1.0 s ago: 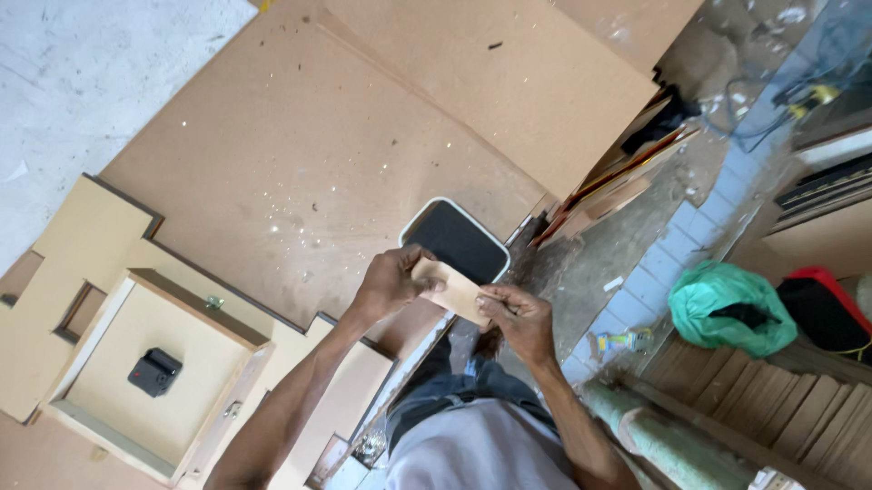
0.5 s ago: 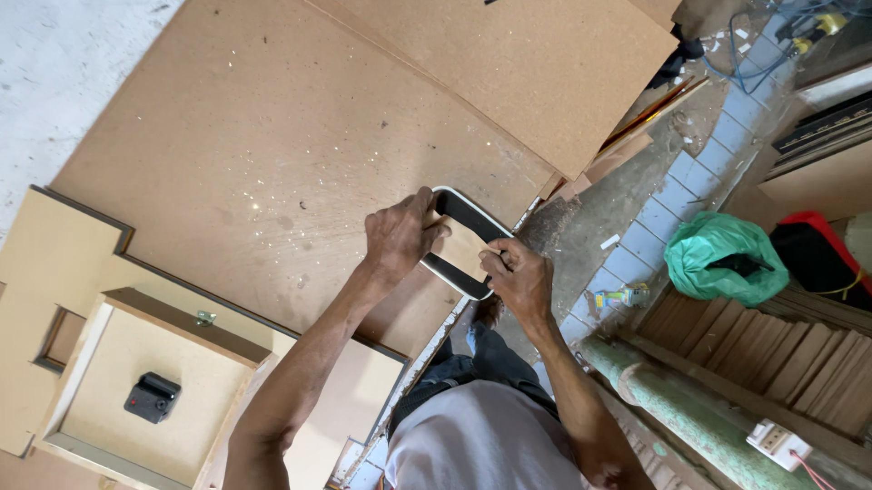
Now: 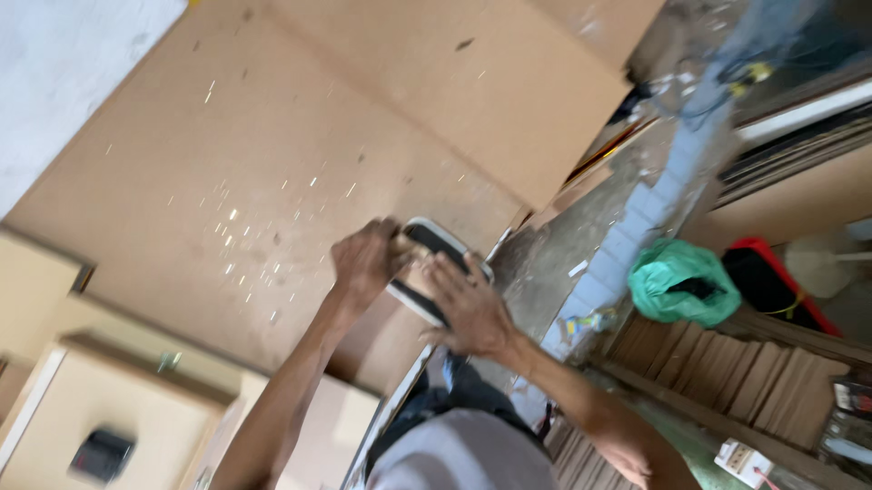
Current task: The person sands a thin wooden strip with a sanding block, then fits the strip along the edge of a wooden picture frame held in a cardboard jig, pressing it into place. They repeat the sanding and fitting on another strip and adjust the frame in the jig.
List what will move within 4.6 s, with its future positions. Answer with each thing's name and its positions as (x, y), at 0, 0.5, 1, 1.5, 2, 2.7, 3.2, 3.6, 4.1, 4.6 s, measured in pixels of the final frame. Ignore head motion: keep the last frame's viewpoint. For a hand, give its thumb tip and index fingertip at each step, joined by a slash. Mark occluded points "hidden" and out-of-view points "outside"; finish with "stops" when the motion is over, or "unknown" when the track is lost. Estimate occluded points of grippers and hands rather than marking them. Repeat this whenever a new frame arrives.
thin tan strip: (417, 268) (399, 239) (409, 244) (394, 249) (398, 254) (496, 307) (509, 284) (467, 298) (273, 408) (219, 412)
left hand: (409, 253)/(398, 229) (394, 236)/(378, 214) (388, 227)/(368, 210) (437, 266)/(428, 234) (477, 327)/(442, 251) (475, 320)/(449, 250) (470, 312)/(450, 228) (478, 328)/(462, 256) (227, 477)/(227, 475) outside
right hand: (424, 336)/(430, 268) (410, 285)/(401, 246) (422, 305)/(420, 264) (455, 310)/(459, 286) (455, 291)/(473, 289) (548, 346)/(553, 347) (567, 314)/(570, 315) (499, 329)/(504, 318) (308, 341)/(306, 330) (255, 332)/(265, 318)

